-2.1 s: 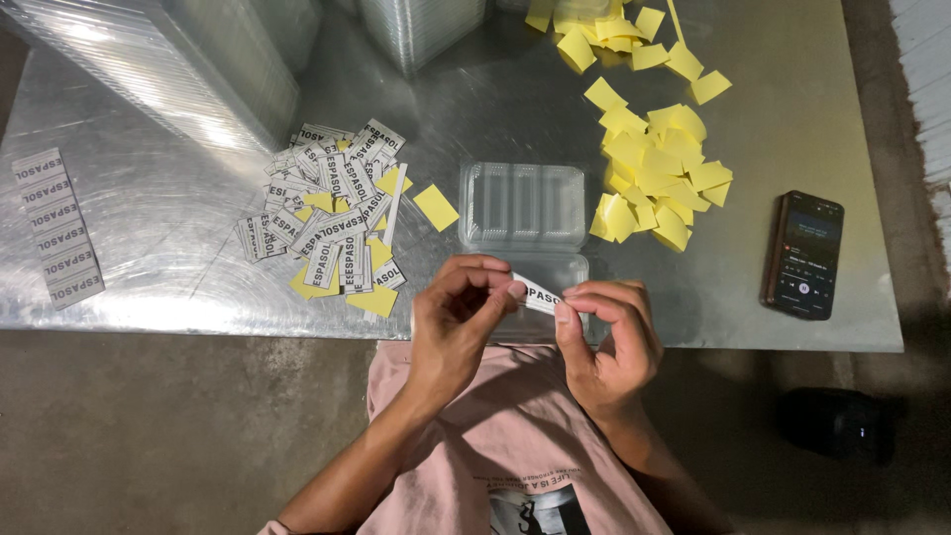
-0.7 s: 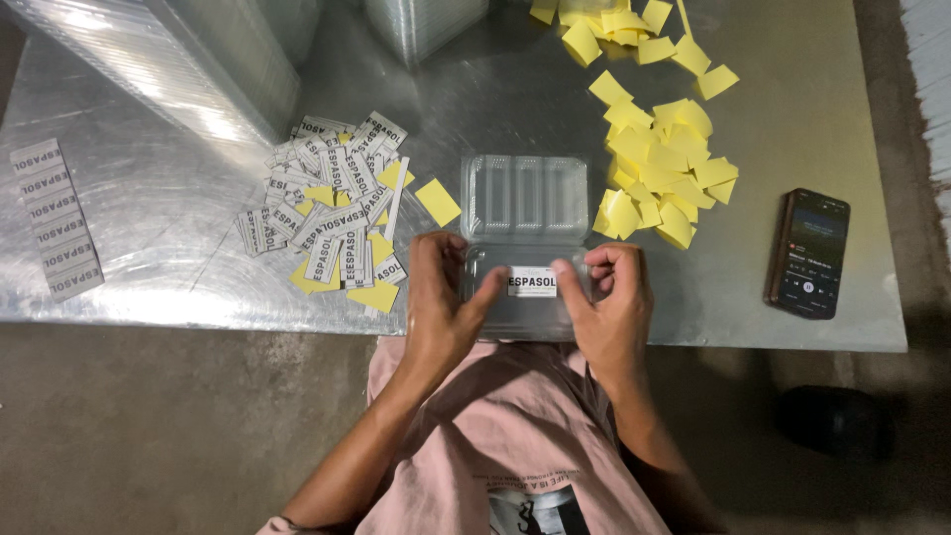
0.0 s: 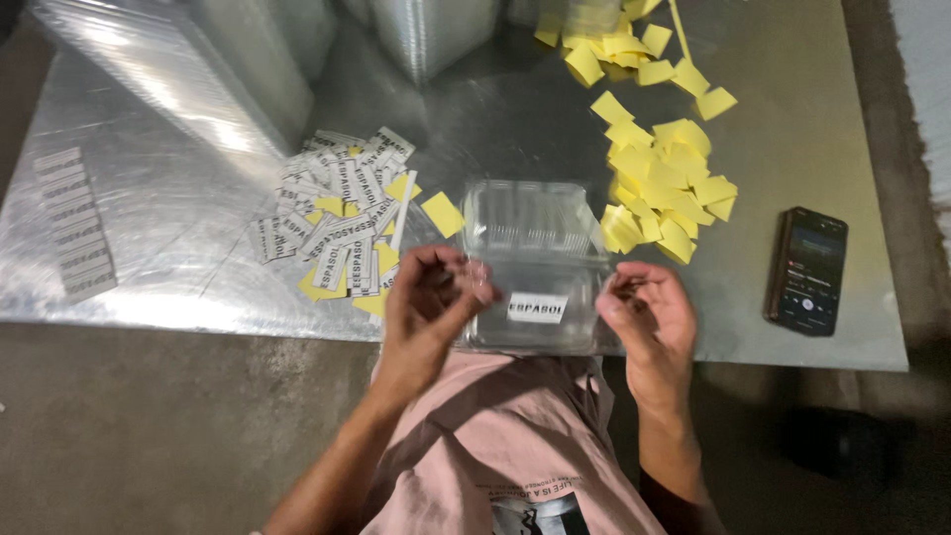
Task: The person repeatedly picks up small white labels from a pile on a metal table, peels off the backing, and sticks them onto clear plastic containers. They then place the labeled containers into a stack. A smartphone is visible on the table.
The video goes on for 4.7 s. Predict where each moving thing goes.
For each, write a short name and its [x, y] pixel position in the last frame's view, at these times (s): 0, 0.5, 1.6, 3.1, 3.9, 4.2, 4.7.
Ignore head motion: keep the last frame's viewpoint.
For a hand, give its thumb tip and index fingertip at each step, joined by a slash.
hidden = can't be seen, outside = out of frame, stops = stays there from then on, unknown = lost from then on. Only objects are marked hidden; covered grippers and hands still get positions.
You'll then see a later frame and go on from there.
white ESPASOL label: [443, 214] [443, 214] [446, 218] [542, 291] [529, 284] [526, 282] [537, 288]
right hand: [607, 298]/[621, 270] [603, 300]/[606, 286] [583, 310]/[582, 301] [574, 291]/[578, 273] [556, 309]/[571, 289] [560, 305]/[576, 291] [566, 307]/[584, 297]

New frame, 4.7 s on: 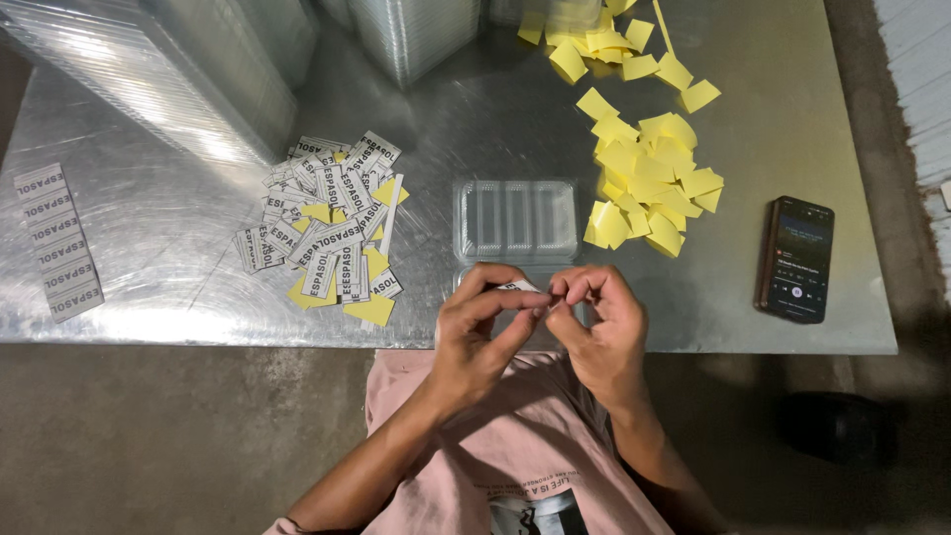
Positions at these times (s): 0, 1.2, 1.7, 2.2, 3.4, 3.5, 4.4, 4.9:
left hand: [532, 315]/[543, 297] [507, 302]/[509, 306] [527, 300]/[506, 271] [513, 293]/[506, 293] [507, 299]/[494, 291] [507, 298]/[492, 291] [502, 287]/[457, 250] [488, 296]/[458, 285]
right hand: [555, 306]/[573, 296] [606, 263]/[617, 258] [540, 308]/[551, 295] [564, 290]/[575, 289] [540, 295]/[554, 294] [539, 295]/[553, 293] [553, 280]/[578, 279] [575, 293]/[591, 271]

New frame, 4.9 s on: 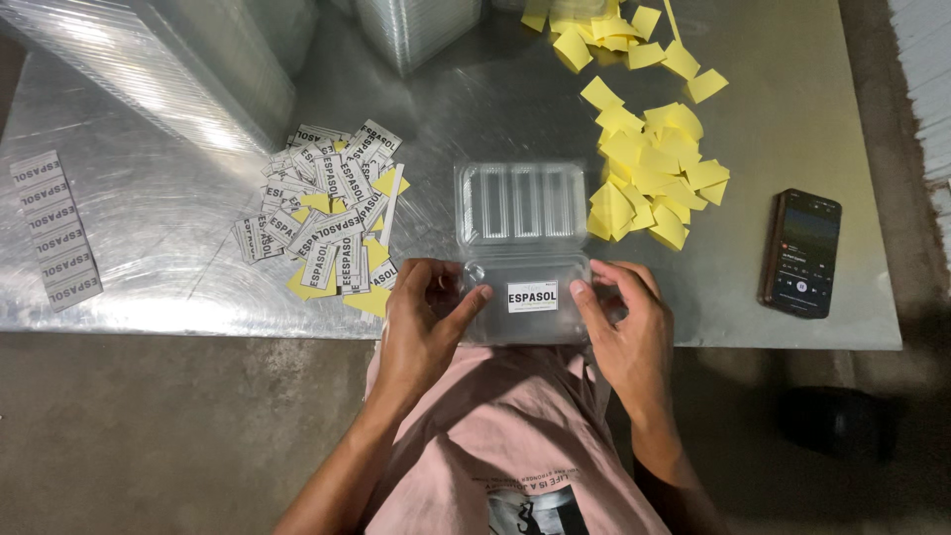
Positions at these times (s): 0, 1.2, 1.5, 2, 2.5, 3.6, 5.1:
white ESPASOL label: hidden hidden hidden [326, 157] [381, 173] [533, 285] [538, 280]
left hand: [488, 289]/[457, 277] [91, 5]/outside [85, 10]/outside [341, 165]/[322, 132] [367, 176]/[363, 170] [517, 290]/[510, 266] [535, 301]/[529, 288]
right hand: [576, 286]/[593, 263] [587, 289]/[584, 279] [583, 290]/[580, 279] [571, 292]/[569, 281] [563, 296]/[559, 284] [564, 294]/[569, 281] [565, 285]/[587, 279]

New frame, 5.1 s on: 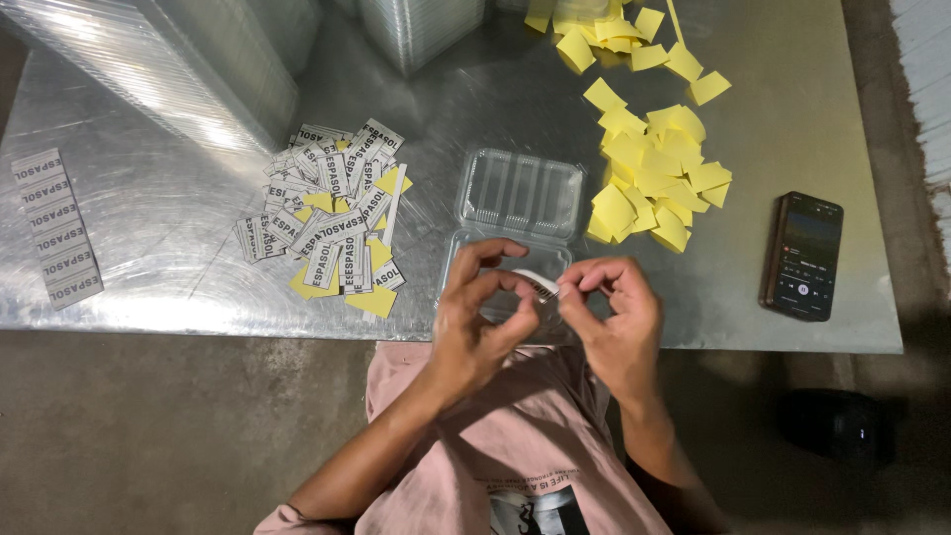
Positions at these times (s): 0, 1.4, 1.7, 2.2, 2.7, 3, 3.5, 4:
white ESPASOL label: [536, 282] [456, 242] [499, 270] [499, 284] [531, 276] stops
left hand: [533, 304]/[528, 291] [436, 246]/[444, 245] [479, 280]/[479, 276] [504, 292]/[484, 261] [513, 288]/[501, 286] [510, 287]/[499, 286] [511, 287]/[499, 284] [510, 283]/[477, 254]
right hand: [564, 288]/[587, 282] [625, 243]/[636, 230] [577, 260]/[582, 246] [534, 298]/[538, 287] [557, 279]/[562, 278] [551, 270]/[562, 269] [546, 272]/[560, 269] [542, 268]/[569, 263]

